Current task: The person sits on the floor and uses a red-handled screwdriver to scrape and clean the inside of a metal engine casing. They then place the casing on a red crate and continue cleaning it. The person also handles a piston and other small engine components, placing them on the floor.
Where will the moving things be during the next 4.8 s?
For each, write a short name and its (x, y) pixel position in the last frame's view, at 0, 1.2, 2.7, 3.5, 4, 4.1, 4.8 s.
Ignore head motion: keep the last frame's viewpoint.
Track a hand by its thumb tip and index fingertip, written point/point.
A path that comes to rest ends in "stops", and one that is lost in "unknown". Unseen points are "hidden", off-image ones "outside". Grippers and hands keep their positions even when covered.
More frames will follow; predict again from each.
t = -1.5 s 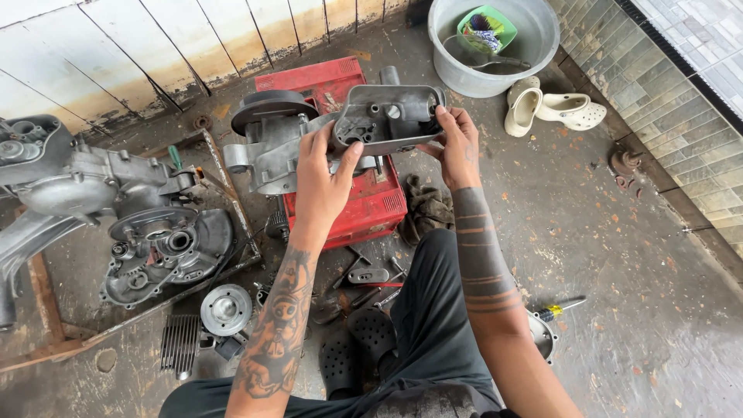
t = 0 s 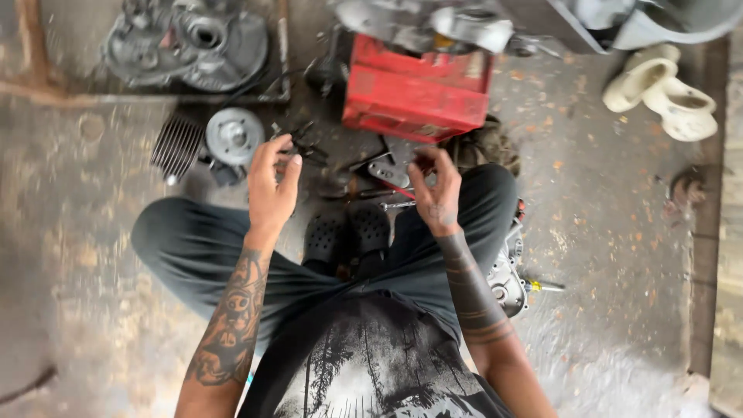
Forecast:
right hand: (408, 167)/(414, 151) (314, 136)/(314, 126) (298, 150)/(283, 125) (307, 127)/(300, 112) (321, 119)/(320, 110) (320, 120)/(318, 107) (312, 119)/(307, 111)

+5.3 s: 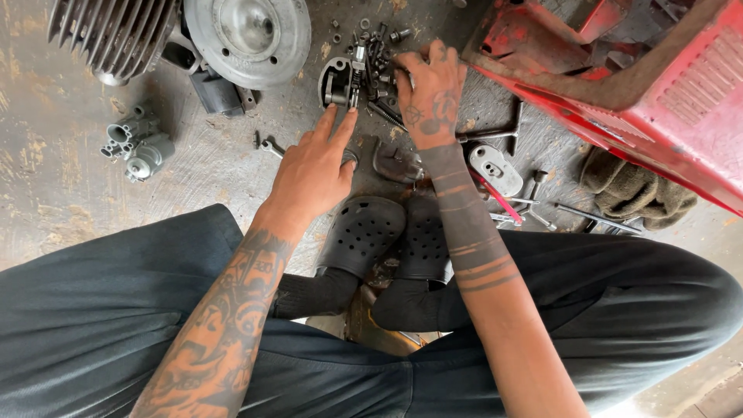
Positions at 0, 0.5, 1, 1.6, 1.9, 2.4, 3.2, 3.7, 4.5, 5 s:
metal gear selector assembly: (342, 81) (342, 81) (342, 81) (342, 81) (342, 81) (342, 81) (341, 94) (335, 93) (329, 87) (325, 88)
small round metal fitting: hidden hidden (402, 93) (408, 128) (395, 127) (413, 102) hidden hidden hidden hidden
left hand: (346, 165)/(350, 111) (351, 169)/(353, 114) (348, 143)/(346, 89) (403, 144)/(413, 118) (393, 155)/(395, 108) (360, 170)/(359, 120) (368, 169)/(349, 114) (367, 165)/(345, 111) (364, 163)/(340, 106) (361, 163)/(339, 106)
right hand: (401, 75)/(396, 59) (393, 72)/(390, 62) (400, 80)/(396, 73) (422, 132)/(415, 119) (400, 137)/(398, 128) (420, 106)/(422, 93) (407, 98)/(404, 86) (387, 99)/(397, 72) (387, 91)/(385, 52) (388, 95)/(398, 65)

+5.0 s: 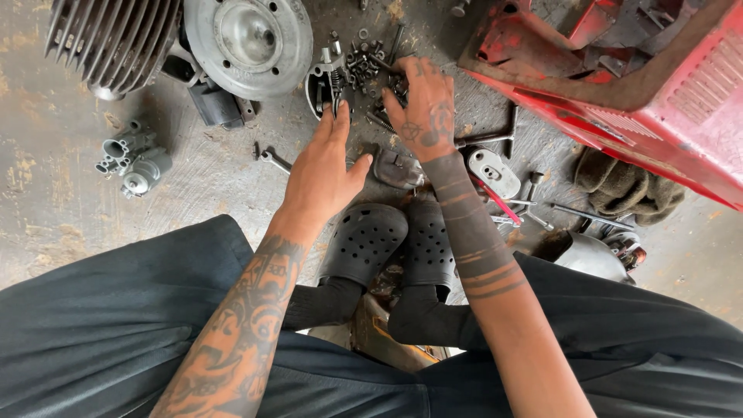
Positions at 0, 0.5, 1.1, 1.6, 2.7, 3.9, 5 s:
metal gear selector assembly: (327, 86) (325, 87) (331, 87) (335, 126) stops
small silver screw: hidden hidden (389, 62) (398, 116) (477, 244) outside hidden
left hand: (363, 160)/(340, 105) (362, 161)/(340, 104) (363, 165)/(348, 105) (389, 149)/(393, 110) (482, 269)/(491, 263) outside unknown
right hand: (389, 94)/(398, 63) (384, 68)/(388, 47) (387, 64)/(387, 56) (409, 134)/(413, 117) (430, 220)/(428, 208) unknown

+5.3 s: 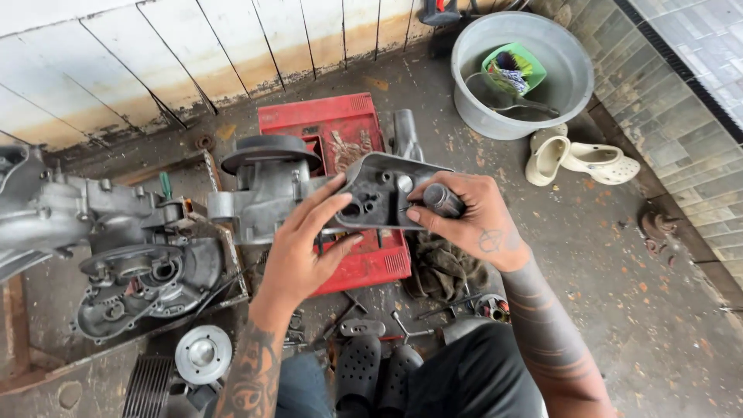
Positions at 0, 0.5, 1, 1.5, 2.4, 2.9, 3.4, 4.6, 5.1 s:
dark-handled screwdriver: (439, 200) (402, 192) (371, 208) (374, 212) (462, 115) (464, 182) (472, 190) (421, 196) (411, 191)
small silver screw: hidden hidden (351, 215) (357, 216) (369, 218) (369, 218) (369, 218) hidden hidden
left hand: (361, 240)/(352, 195) (355, 226)/(345, 202) (347, 230)/(341, 206) (350, 233)/(339, 213) (350, 240)/(336, 217) (353, 248)/(333, 221) (354, 248)/(337, 218) (354, 242)/(336, 211) (354, 241)/(337, 211)
right hand: (412, 213)/(417, 204) (395, 203)/(385, 185) (381, 208)/(368, 197) (391, 217)/(371, 194) (444, 144)/(434, 106) (485, 171)/(489, 144) (496, 182)/(500, 155) (407, 202)/(445, 146) (396, 201)/(404, 141)

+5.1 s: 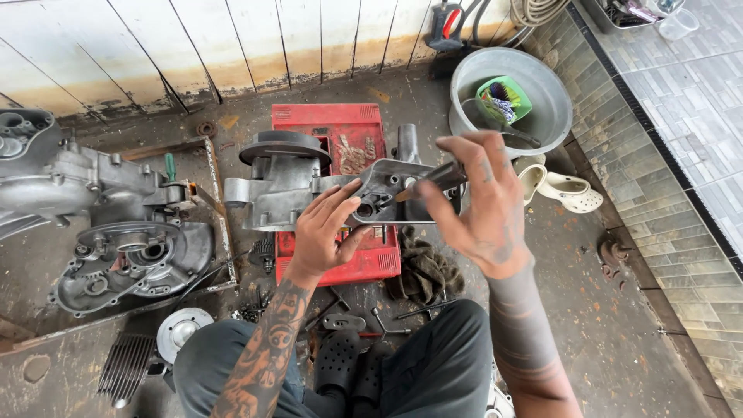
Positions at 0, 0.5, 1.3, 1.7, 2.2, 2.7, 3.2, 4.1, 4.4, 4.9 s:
dark-handled screwdriver: (439, 179) (449, 186) (446, 195) (449, 191) (451, 184) (447, 185) (448, 194) (446, 201) (445, 198) (436, 199)
left hand: (373, 225)/(360, 196) (373, 225)/(362, 196) (374, 226)/(362, 203) (377, 227)/(363, 204) (379, 226)/(365, 206) (368, 239)/(365, 204) (357, 245)/(365, 202) (368, 231)/(363, 204) stops
right hand: (424, 187)/(438, 135) (445, 185)/(456, 153) (426, 183)/(459, 140) (431, 180)/(462, 122) (441, 169)/(465, 121) (429, 175)/(455, 139) (424, 181)/(462, 154) (432, 185)/(453, 157) (452, 186)/(456, 163) (423, 179)/(450, 161)

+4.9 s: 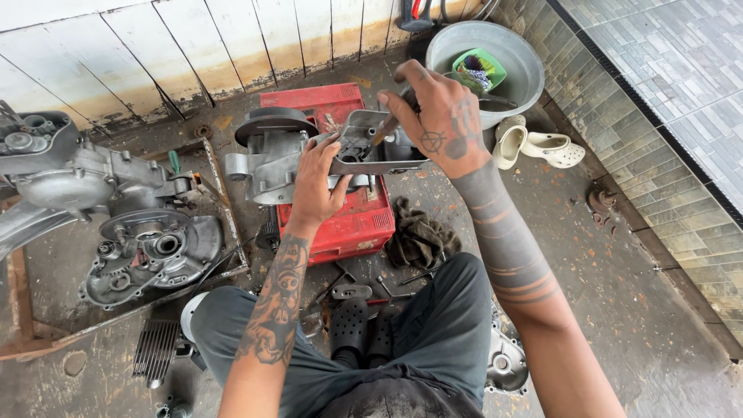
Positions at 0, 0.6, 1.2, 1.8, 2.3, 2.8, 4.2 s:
dark-handled screwdriver: (395, 114) (397, 109) (398, 113) (398, 108) (391, 121) (375, 128) (380, 135)
left hand: (351, 176)/(340, 147) (350, 176)/(340, 148) (351, 173)/(341, 144) (351, 171)/(342, 143) (349, 171)/(339, 142) (355, 181)/(328, 131) (349, 174)/(330, 125)
right hand: (381, 96)/(401, 78) (397, 112)/(387, 70) (392, 114)/(394, 94) (383, 106)/(401, 85) (395, 122)/(407, 94) (394, 96)/(406, 95) (390, 117)/(404, 111)

